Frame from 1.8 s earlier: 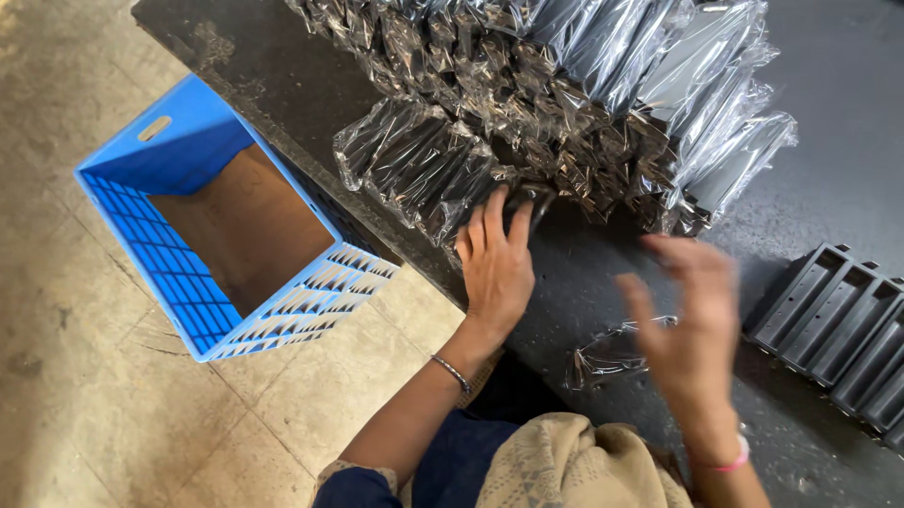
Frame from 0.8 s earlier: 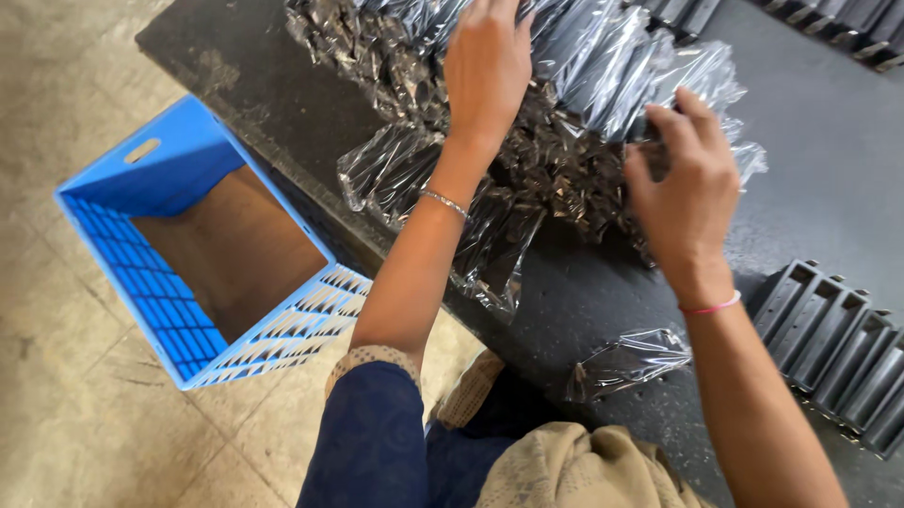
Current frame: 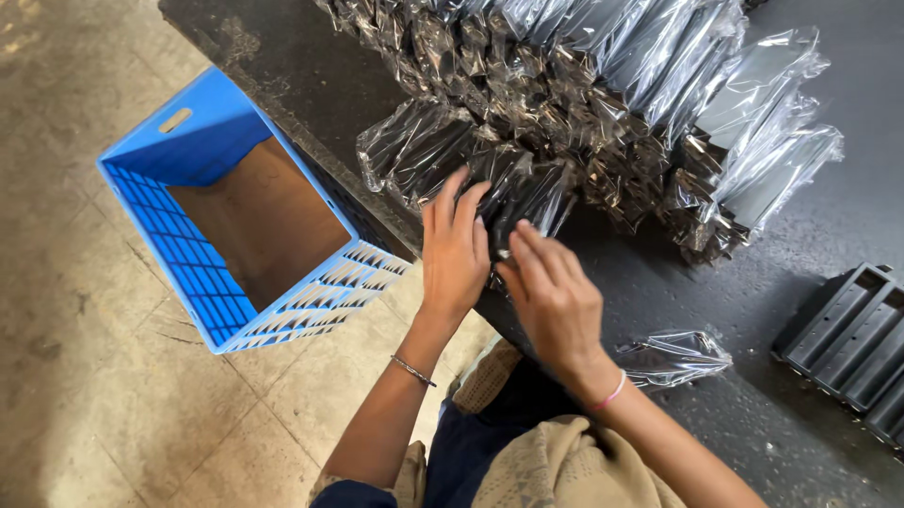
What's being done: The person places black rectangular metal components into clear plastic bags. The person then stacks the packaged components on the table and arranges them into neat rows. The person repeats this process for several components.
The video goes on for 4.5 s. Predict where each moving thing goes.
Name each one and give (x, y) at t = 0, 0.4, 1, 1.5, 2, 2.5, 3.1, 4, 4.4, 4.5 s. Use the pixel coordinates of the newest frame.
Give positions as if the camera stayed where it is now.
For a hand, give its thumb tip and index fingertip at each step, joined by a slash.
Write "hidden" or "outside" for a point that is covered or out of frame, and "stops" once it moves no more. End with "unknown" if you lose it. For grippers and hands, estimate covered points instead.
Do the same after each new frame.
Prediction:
black component in clear bag: hidden hidden hidden outside outside (418, 34) (431, 157) (448, 156) stops
left hand: (476, 219)/(482, 182) (495, 225)/(496, 187) (515, 225)/(492, 174) (583, 15)/outside outside (392, 57)/(391, 64) (382, 142)/(381, 119) (397, 145)/(411, 121) (403, 142)/(416, 124) (405, 138)/(418, 122)
right hand: (503, 267)/(513, 235) (502, 282)/(505, 240) (642, 194)/(728, 120) (653, 73)/(710, 29) (561, 97)/outside (573, 66)/(575, 19) (440, 233)/(429, 198) (470, 276)/(464, 214) (475, 261)/(463, 214) (475, 258)/(463, 212)

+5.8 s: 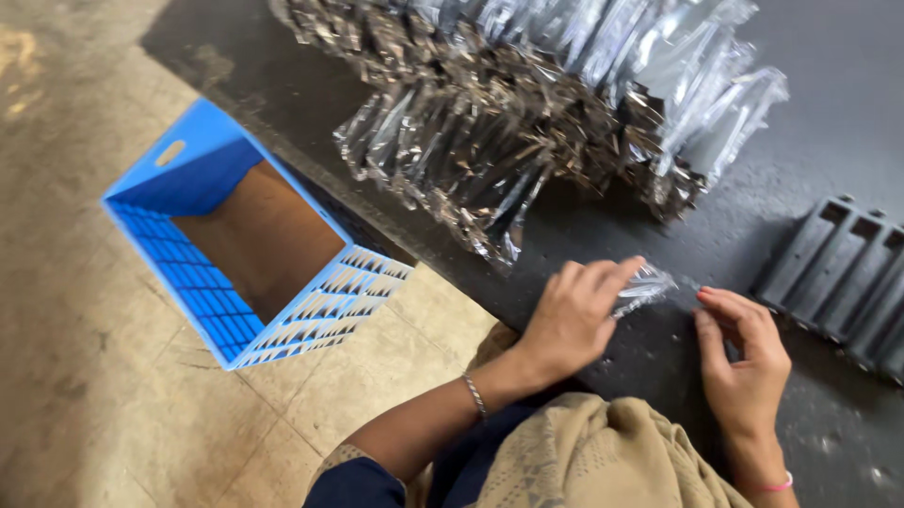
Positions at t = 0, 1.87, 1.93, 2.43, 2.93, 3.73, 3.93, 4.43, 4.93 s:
bunch of bagged black components: hidden outside outside outside outside (341, 122) (340, 114) (350, 85) (354, 112)
left hand: (614, 313)/(636, 255) outside outside outside outside (353, 111)/(342, 95) (352, 105)/(344, 89) (358, 107)/(338, 81) (355, 78)/(328, 54)
right hand: (702, 313)/(708, 298) (683, 306)/(683, 298) stops

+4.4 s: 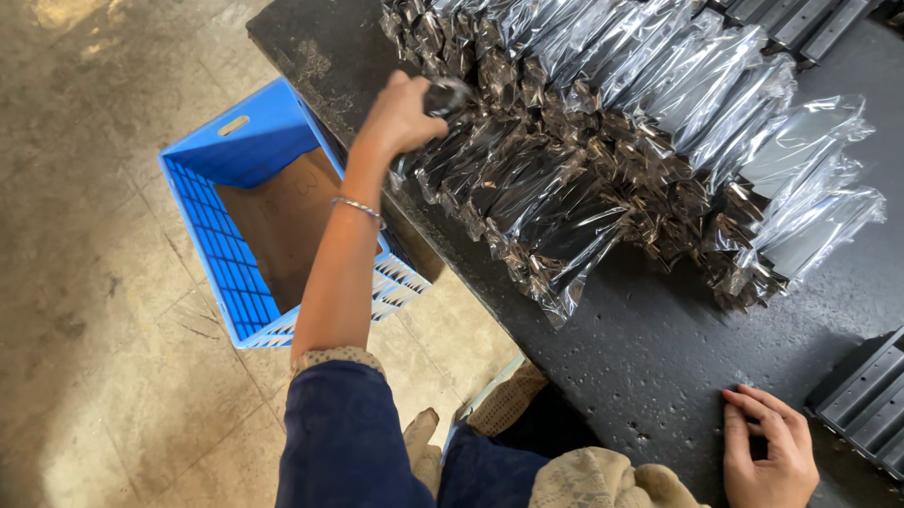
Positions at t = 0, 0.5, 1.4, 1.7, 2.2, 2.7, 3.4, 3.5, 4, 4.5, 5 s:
bunch of bagged black components: (438, 113) (437, 141) (437, 141) (437, 141) (437, 141) (437, 141) (437, 141) (437, 141) hidden hidden hidden
black component in clear bag: hidden hidden hidden hidden hidden hidden (695, 86) (699, 76) (491, 145) (477, 165) (466, 167)
black component in clear bag: hidden hidden hidden hidden hidden hidden hidden (804, 146) (793, 155) (786, 171) (703, 194)
left hand: (439, 134)/(425, 105) (445, 108)/(424, 80) (397, 123)/(421, 119) (397, 129)/(417, 121) (399, 129)/(417, 121) (412, 112)/(417, 110) (674, 112)/(674, 92) (675, 79)/(674, 67) (478, 157)/(475, 143) (524, 169)/(506, 136) (709, 195)/(716, 182)
right hand: (729, 402)/(730, 398) (728, 402)/(729, 399) (716, 413)/(718, 397) (715, 412)/(714, 398) (713, 411)/(716, 398) (727, 404)/(730, 387) (723, 195)/(764, 152) (751, 192)/(770, 165) (750, 196)/(756, 185) (765, 202)/(767, 191) (672, 296)/(643, 272)

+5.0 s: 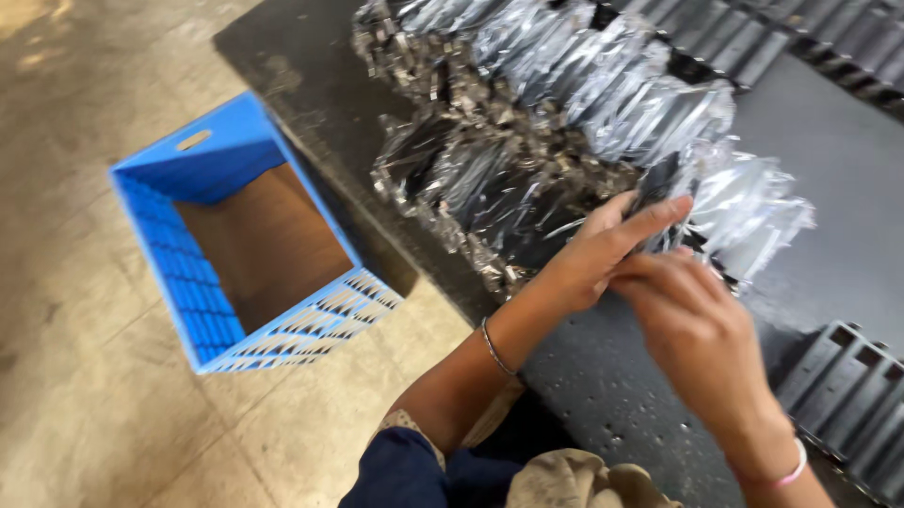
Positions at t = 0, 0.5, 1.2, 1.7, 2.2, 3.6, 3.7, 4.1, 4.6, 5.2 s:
black component in clear bag: (667, 200) (420, 154) (432, 160) hidden hidden hidden hidden hidden hidden hidden
left hand: (673, 202)/(677, 191) (453, 148)/(440, 106) (403, 138)/(414, 128) (381, 147)/(382, 135) (380, 147)/(395, 135) (387, 147)/(400, 136) (385, 148)/(398, 137) (382, 147)/(397, 135) (381, 149)/(394, 137) (655, 304)/(660, 291)
right hand: (644, 297)/(616, 275) (584, 361)/(571, 335) (497, 305)/(507, 247) (480, 293)/(490, 241) (552, 267)/(597, 214) (525, 300)/(527, 282) (518, 288)/(518, 267) (629, 278)/(658, 246) (700, 267)/(767, 231) (697, 278)/(758, 236)

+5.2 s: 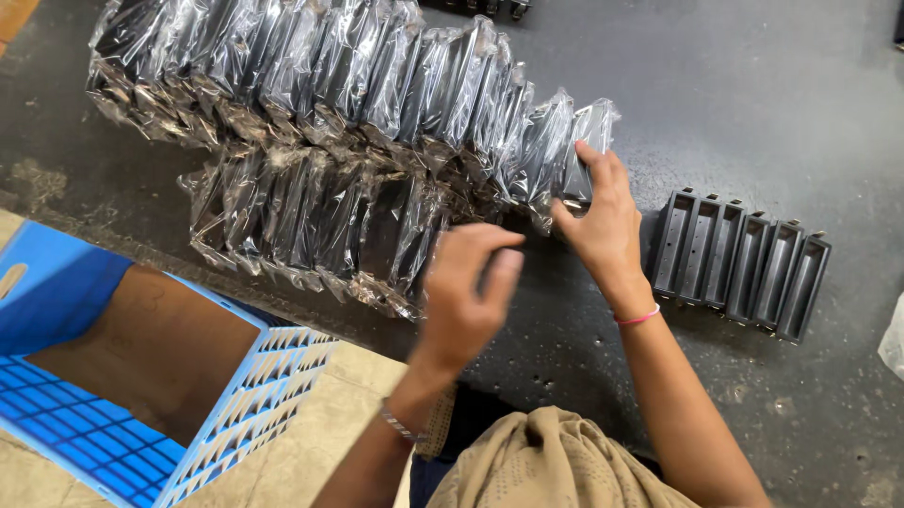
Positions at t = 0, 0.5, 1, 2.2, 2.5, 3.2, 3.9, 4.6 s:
bunch of bagged black components: (585, 155) (632, 194) (666, 226) (532, 214) (467, 199) (117, 141) (112, 144) (180, 196)
black component in clear bag: hidden (578, 204) (594, 212) (188, 206) (150, 211) hidden hidden hidden
left hand: (508, 256)/(508, 242) (571, 243)/(551, 214) (590, 244)/(571, 198) (197, 187)/(155, 161) (443, 254)/(399, 182) (164, 177)/(84, 137) (139, 155)/(117, 137) (188, 163)/(165, 147)
right hand: (555, 202)/(584, 143) (610, 232)/(645, 185) (638, 241)/(671, 189) (530, 273)/(560, 194) (472, 268)/(481, 201) (514, 311)/(502, 249) (541, 308)/(529, 271) (534, 206)/(565, 146)

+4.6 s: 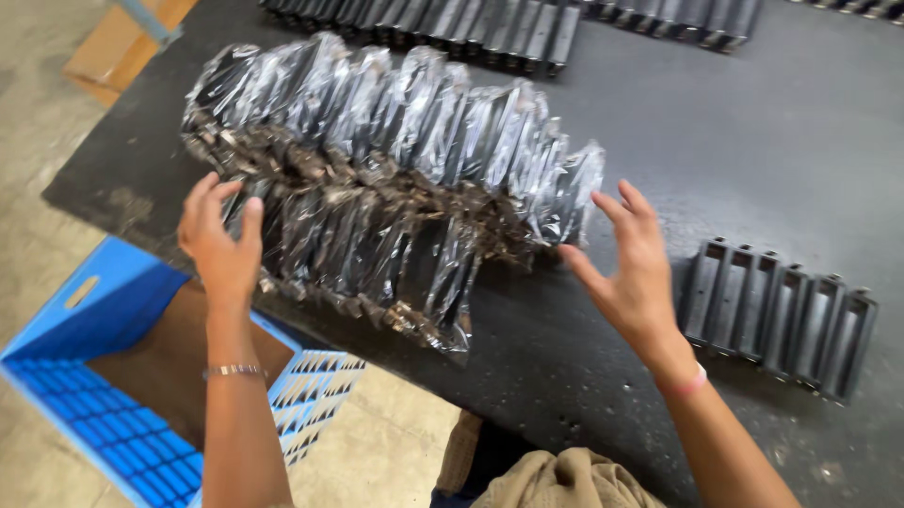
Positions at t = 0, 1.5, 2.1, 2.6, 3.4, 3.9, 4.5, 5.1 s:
black component in clear bag: hidden (580, 266) (202, 216) (200, 224) (200, 224) hidden hidden hidden
bunch of bagged black components: (572, 198) (664, 195) (656, 202) (655, 205) (477, 269) (259, 206) (272, 204) (226, 180)
left hand: (257, 198)/(240, 184) (576, 289)/(548, 239) (215, 209)/(193, 194) (191, 202)/(170, 178) (492, 281)/(482, 234) (267, 219)/(249, 192) (273, 205)/(271, 201) (237, 202)/(205, 173)
right hand: (567, 250)/(599, 196) (644, 222)/(686, 203) (649, 224)/(685, 208) (651, 225)/(687, 214) (503, 360)/(527, 278) (567, 320)/(578, 273) (569, 316)/(576, 279) (569, 314)/(573, 281)

